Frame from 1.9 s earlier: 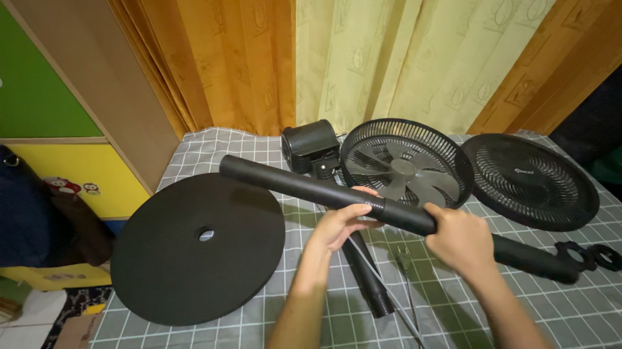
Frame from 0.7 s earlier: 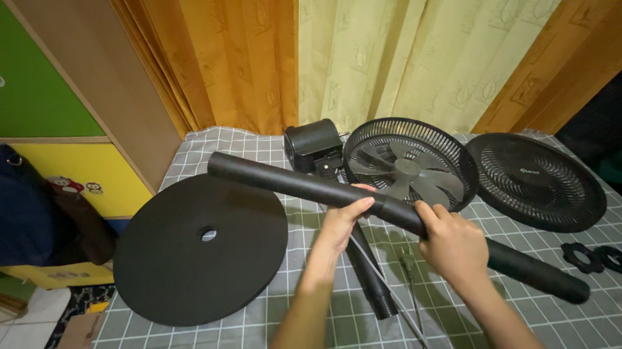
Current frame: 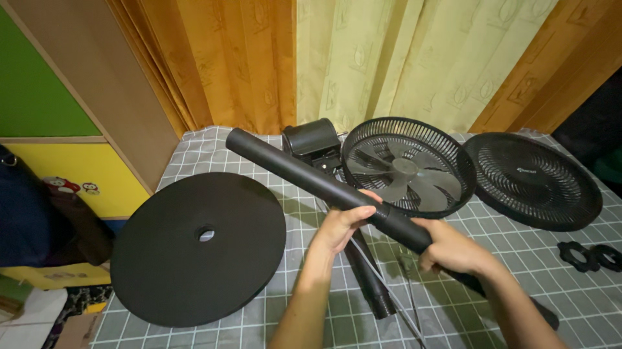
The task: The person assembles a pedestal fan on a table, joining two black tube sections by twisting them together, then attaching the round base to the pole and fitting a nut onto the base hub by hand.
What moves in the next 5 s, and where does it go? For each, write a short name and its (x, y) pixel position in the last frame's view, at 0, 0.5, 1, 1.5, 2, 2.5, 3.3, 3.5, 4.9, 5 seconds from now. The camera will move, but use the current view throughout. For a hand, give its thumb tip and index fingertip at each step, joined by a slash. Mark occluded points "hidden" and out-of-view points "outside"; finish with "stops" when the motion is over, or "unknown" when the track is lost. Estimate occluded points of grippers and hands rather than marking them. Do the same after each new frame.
black tube section: (303, 175) (304, 171) (303, 169) (306, 166) (316, 128) (470, 57) (462, 57) (490, 56) (474, 61) (473, 59)
black tube section: (466, 271) (447, 279) (439, 277) (432, 279) (432, 275) (417, 214) (398, 209) (400, 211) (397, 224) (397, 224)
left hand: (371, 210)/(377, 199) (370, 219)/(378, 207) (364, 215)/(372, 204) (361, 220)/(367, 184) (359, 174)/(349, 154) (483, 105)/(455, 73) (442, 131)/(441, 115) (447, 144)/(442, 128) (435, 175)/(425, 156) (434, 173)/(426, 154)
right hand: (421, 266)/(403, 234) (426, 276)/(404, 260) (379, 254)/(377, 225) (369, 235)/(369, 209) (375, 227)/(387, 192) (417, 158)/(439, 129) (455, 130)/(451, 105) (461, 105)/(441, 73) (451, 94)/(443, 80) (475, 94)/(444, 66)

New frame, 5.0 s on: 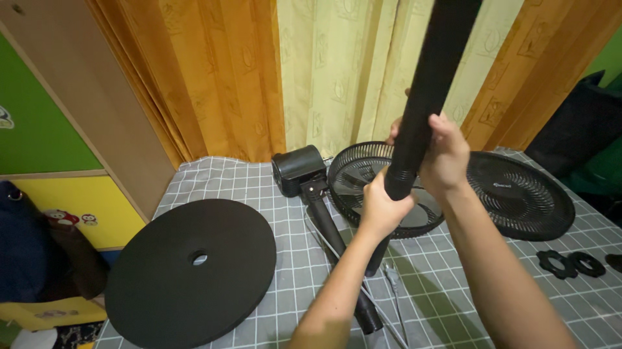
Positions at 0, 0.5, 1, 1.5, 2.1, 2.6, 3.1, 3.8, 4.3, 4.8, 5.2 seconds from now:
black tube section: (430, 87) (438, 94) (445, 96) (438, 97) (430, 97) (429, 99) (432, 98) stops
right hand: (434, 117)/(407, 94) (402, 137)/(405, 98) (406, 146)/(416, 98) (413, 148)/(424, 92) (427, 155)/(431, 93) (432, 154)/(428, 98) (426, 160)/(427, 96) (410, 166)/(427, 102) (403, 166)/(423, 103) (424, 162)/(438, 95) (401, 170)/(423, 111)

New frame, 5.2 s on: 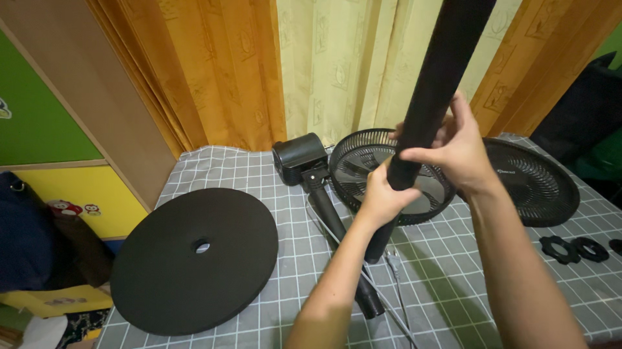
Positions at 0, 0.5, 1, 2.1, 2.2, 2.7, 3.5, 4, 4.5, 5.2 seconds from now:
black tube section: (436, 87) (442, 84) (470, 87) (434, 80) (437, 81) (430, 83) (437, 81) (433, 78) (435, 82) (445, 82)
left hand: (420, 188)/(412, 161) (421, 190)/(414, 163) (431, 198)/(425, 177) (422, 178)/(409, 162) (425, 179)/(411, 162) (419, 184)/(410, 169) (420, 185)/(413, 168) (416, 186)/(408, 170) (419, 190)/(411, 177) (423, 189)/(414, 173)
right hand: (403, 157)/(427, 95) (413, 151)/(410, 116) (459, 151)/(428, 120) (395, 107)/(408, 103) (397, 110)/(414, 103) (393, 118)/(399, 114) (397, 112)/(410, 106) (395, 127)/(399, 110) (407, 143)/(402, 123) (422, 130)/(410, 105)

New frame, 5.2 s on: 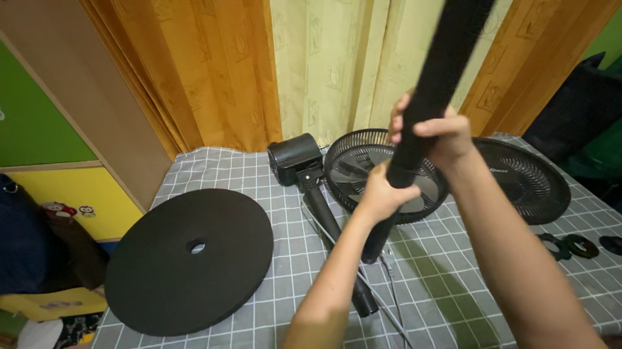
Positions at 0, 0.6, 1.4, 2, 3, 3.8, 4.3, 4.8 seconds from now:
right hand: (416, 130)/(404, 106) (386, 114)/(406, 106) (388, 115)/(408, 104) (399, 109)/(411, 110) (397, 124)/(406, 111) (403, 120)/(409, 107) (405, 116)/(417, 114) (423, 136)/(415, 126)

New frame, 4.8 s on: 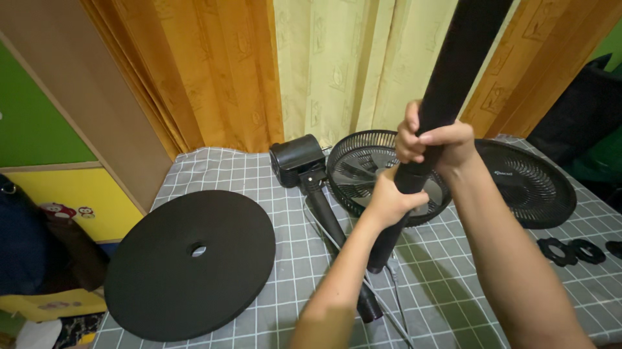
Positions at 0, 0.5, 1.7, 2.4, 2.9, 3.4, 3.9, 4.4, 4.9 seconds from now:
black tube section: (450, 85) (444, 87) (430, 88) (444, 91) (439, 89) (437, 91) (442, 91) stops
left hand: (427, 194)/(418, 186) (427, 190)/(419, 177) (415, 198)/(411, 194) (428, 183)/(413, 162) (426, 184)/(414, 172) (421, 197)/(415, 188) (426, 176)/(404, 155) (426, 189)/(418, 183) (431, 186)/(421, 172)
right hand: (428, 138)/(419, 128) (406, 133)/(414, 121) (402, 153)/(399, 138) (406, 140)/(408, 138) (401, 151)/(404, 144) (402, 162)/(399, 146) (399, 142)/(409, 143) (408, 144)/(408, 126) (410, 141)/(412, 128)

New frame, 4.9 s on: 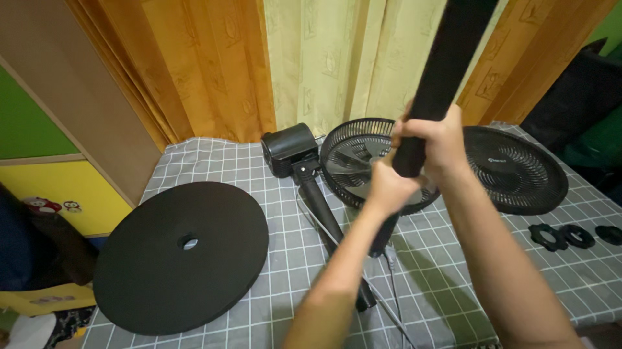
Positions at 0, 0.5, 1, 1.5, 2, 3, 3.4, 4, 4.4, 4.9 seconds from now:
black tube section: (439, 80) (414, 82) (441, 78) (440, 81) (446, 79) (443, 79) (503, 64) (362, 175) (365, 203) (369, 215)
black tube section: (390, 221) (384, 221) (393, 217) (390, 219) (392, 220) (389, 212) (431, 196) (491, 275) (486, 294) (499, 305)
gray power cord with plug: (365, 278) (365, 278) (365, 278) (365, 278) (365, 278) (365, 278) (363, 271) (361, 299) (356, 303) (333, 294)
left hand: (425, 174)/(415, 160) (411, 175)/(404, 171) (424, 164)/(399, 134) (416, 191)/(418, 186) (427, 182)/(419, 176) (413, 198)/(395, 176) (395, 296)/(393, 287) (380, 297)/(376, 292) (367, 303)/(363, 297) (340, 287)/(339, 284)
right hand: (405, 129)/(407, 116) (382, 135)/(386, 129) (397, 125)/(405, 121) (416, 144)/(405, 118) (414, 127)/(416, 107) (397, 125)/(416, 114) (443, 111)/(470, 92) (388, 224)/(405, 202) (390, 247)/(407, 225) (396, 254)/(413, 236)

